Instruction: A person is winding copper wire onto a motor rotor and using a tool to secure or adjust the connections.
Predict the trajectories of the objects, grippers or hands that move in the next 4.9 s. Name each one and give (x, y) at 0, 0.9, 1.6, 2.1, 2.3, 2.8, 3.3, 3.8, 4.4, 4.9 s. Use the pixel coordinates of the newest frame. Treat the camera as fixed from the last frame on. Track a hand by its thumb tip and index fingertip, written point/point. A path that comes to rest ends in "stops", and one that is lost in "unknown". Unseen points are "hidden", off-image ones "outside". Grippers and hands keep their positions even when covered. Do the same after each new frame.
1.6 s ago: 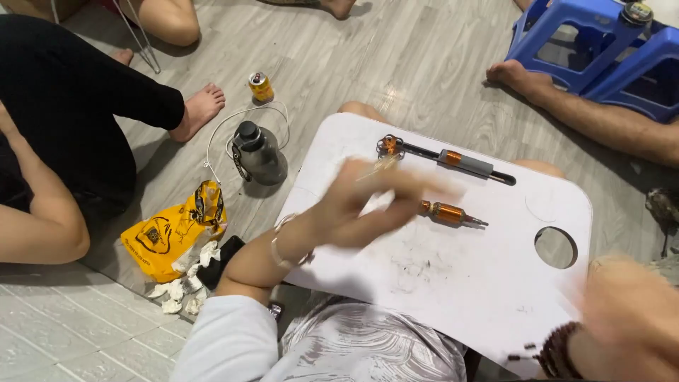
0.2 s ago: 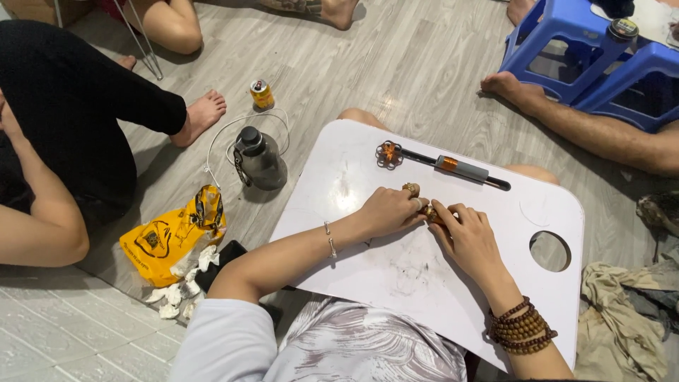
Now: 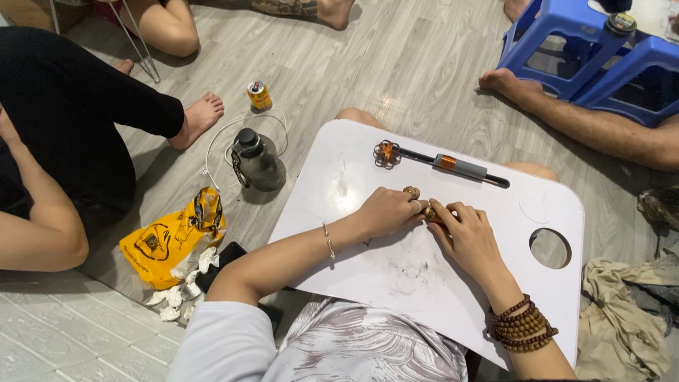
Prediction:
copper-wound motor rotor: (437, 215) (437, 215) (436, 216) (438, 217) (438, 219) (439, 217) (454, 209) (480, 210) (515, 139) (511, 132)
left hand: (422, 216)/(413, 210) (421, 218)/(411, 217) (418, 224)/(409, 223) (418, 225)/(410, 221) (419, 225)/(408, 220) (419, 218)/(413, 213) (427, 205)/(428, 199) (428, 186)/(432, 189) (463, 122)/(467, 104) (490, 161)/(494, 115)
right hand: (430, 225)/(430, 204) (431, 222)/(431, 201) (431, 225)/(431, 204) (432, 226)/(433, 203) (432, 226)/(435, 202) (433, 226)/(436, 207) (451, 215)/(444, 202) (491, 210)/(463, 195) (534, 157)/(490, 124) (501, 176)/(523, 114)

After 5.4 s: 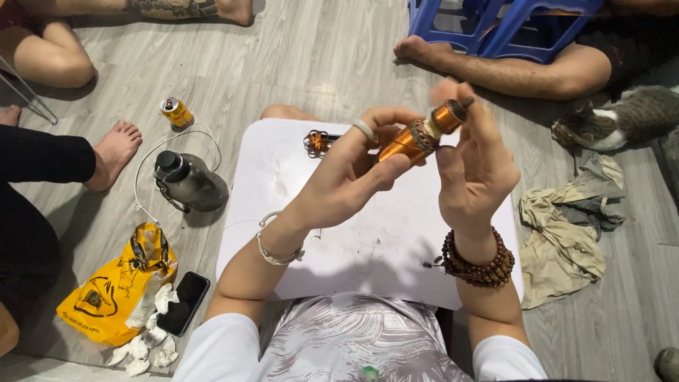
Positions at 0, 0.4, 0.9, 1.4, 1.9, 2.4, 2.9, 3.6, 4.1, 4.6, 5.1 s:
copper-wound motor rotor: (412, 141) (401, 161) (400, 163) (398, 154) (412, 161) (410, 161) (400, 161) (411, 167) (399, 163) (395, 166) (392, 172)
left hand: (405, 165)/(416, 119) (408, 180)/(427, 139) (407, 186)/(428, 141) (409, 175)/(424, 137) (425, 183)/(441, 145) (422, 176)/(431, 145) (416, 172)/(424, 144) (415, 175)/(434, 159) (419, 178)/(421, 166) (401, 180)/(419, 159) (395, 186)/(414, 176)
right hand: (437, 146)/(465, 98) (436, 152)/(442, 135) (441, 161)/(456, 136) (439, 167)/(451, 161) (459, 157)/(475, 159) (452, 156)/(467, 162) (436, 173)/(450, 172) (437, 175)/(451, 169) (428, 168)/(440, 165) (413, 171)/(429, 170) (414, 178)/(429, 173)

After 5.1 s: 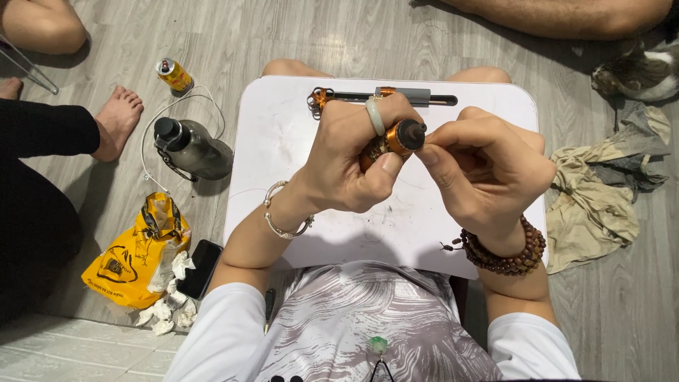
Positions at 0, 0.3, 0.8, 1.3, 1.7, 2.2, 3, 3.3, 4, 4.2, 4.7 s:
copper-wound motor rotor: (390, 142) (397, 135) (419, 120) (404, 130) (412, 129) (416, 116) (400, 126) (397, 125) (402, 120) (407, 121) (408, 116)
left hand: (395, 158)/(416, 145) (410, 153)/(424, 120) (415, 133)/(449, 102) (414, 157)/(453, 111) (419, 140)/(449, 83) (411, 129)/(452, 75) (399, 150)/(441, 107) (398, 142)/(444, 103) (400, 131)/(443, 83) (406, 127)/(442, 77) (404, 127)/(441, 81)
right hand: (417, 148)/(434, 142) (426, 138)/(442, 134) (435, 137)/(448, 131) (432, 140)/(445, 133) (438, 135)/(450, 131) (432, 131)/(444, 126) (421, 141)/(434, 138) (423, 140)/(434, 135) (427, 131)/(437, 126) stops

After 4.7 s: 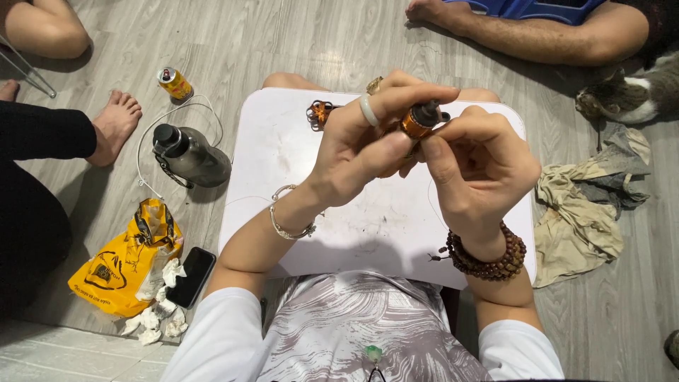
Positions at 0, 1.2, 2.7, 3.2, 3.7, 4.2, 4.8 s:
copper-wound motor rotor: (412, 127) (390, 142) (385, 139) (388, 150) (387, 152) (387, 151) (385, 143)
left hand: (407, 137)/(444, 96) (394, 159)/(422, 123) (397, 155)/(422, 106) (388, 163)/(433, 126) (393, 169)/(428, 140) (393, 172)/(423, 138) (394, 159)/(421, 117)
right hand: (428, 142)/(440, 137) (422, 157)/(431, 156) (410, 170)/(410, 161) (428, 164)/(438, 161) (433, 154)/(443, 151) (436, 155)/(447, 150) (447, 146)/(455, 142)

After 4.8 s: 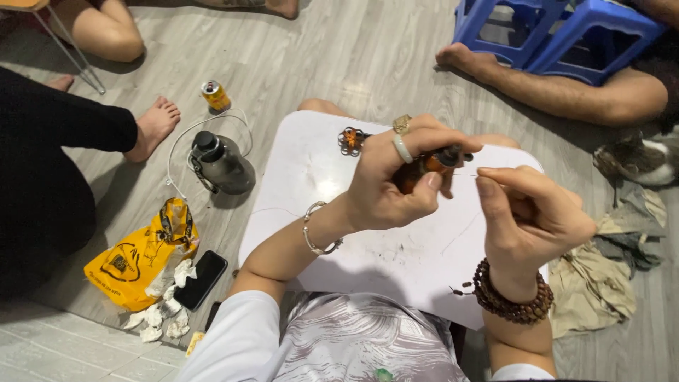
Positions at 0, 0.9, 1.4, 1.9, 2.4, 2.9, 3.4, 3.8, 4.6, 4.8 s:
copper-wound motor rotor: (431, 167) (412, 155) (404, 152) (413, 155) (404, 150) (428, 164) (421, 162) (432, 168) (460, 188) (460, 193)
left hand: (435, 182)/(470, 147) (428, 162)/(451, 125) (419, 161)/(441, 122) (426, 169)/(449, 128) (415, 163)/(445, 120) (437, 182)/(466, 142) (428, 177)/(456, 139) (452, 206)/(469, 150) (464, 216)/(486, 166) (461, 225)/(484, 168)
right hand: (482, 178)/(489, 175) (495, 146)/(500, 151) (519, 126)/(523, 123) (553, 112)/(553, 111) (569, 112)/(574, 112) (550, 183)/(560, 144) (460, 182)/(460, 167) (468, 182)/(456, 169) (469, 187)/(461, 176) (466, 189)/(462, 178)

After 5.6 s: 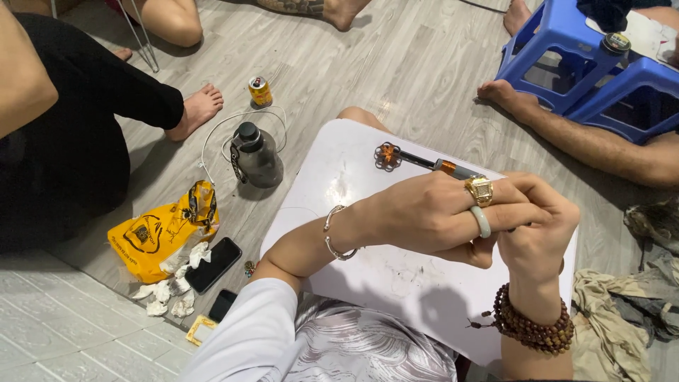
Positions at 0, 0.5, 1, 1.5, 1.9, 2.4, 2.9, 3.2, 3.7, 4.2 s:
copper-wound motor rotor: (489, 213) (478, 208) (459, 170) (413, 122) (441, 141) (483, 171) (479, 176) (488, 192) (491, 199) (497, 198)
left hand: (493, 242)/(533, 214) (476, 229)/(520, 200) (472, 192)/(501, 157) (419, 130)/(451, 88) (440, 155)/(479, 117) (488, 188)/(533, 158) (497, 192)/(536, 142) (487, 183)/(544, 140) (487, 191)/(544, 158) (493, 194)/(543, 149)
right hand: (496, 208)/(493, 186) (517, 188)/(523, 175) (558, 165)/(550, 167) (608, 154)/(614, 155) (611, 247)/(602, 232) (498, 200)/(503, 204) (516, 200)/(521, 199) (530, 200)/(537, 197) (541, 193)/(548, 190) (551, 197)/(559, 193)

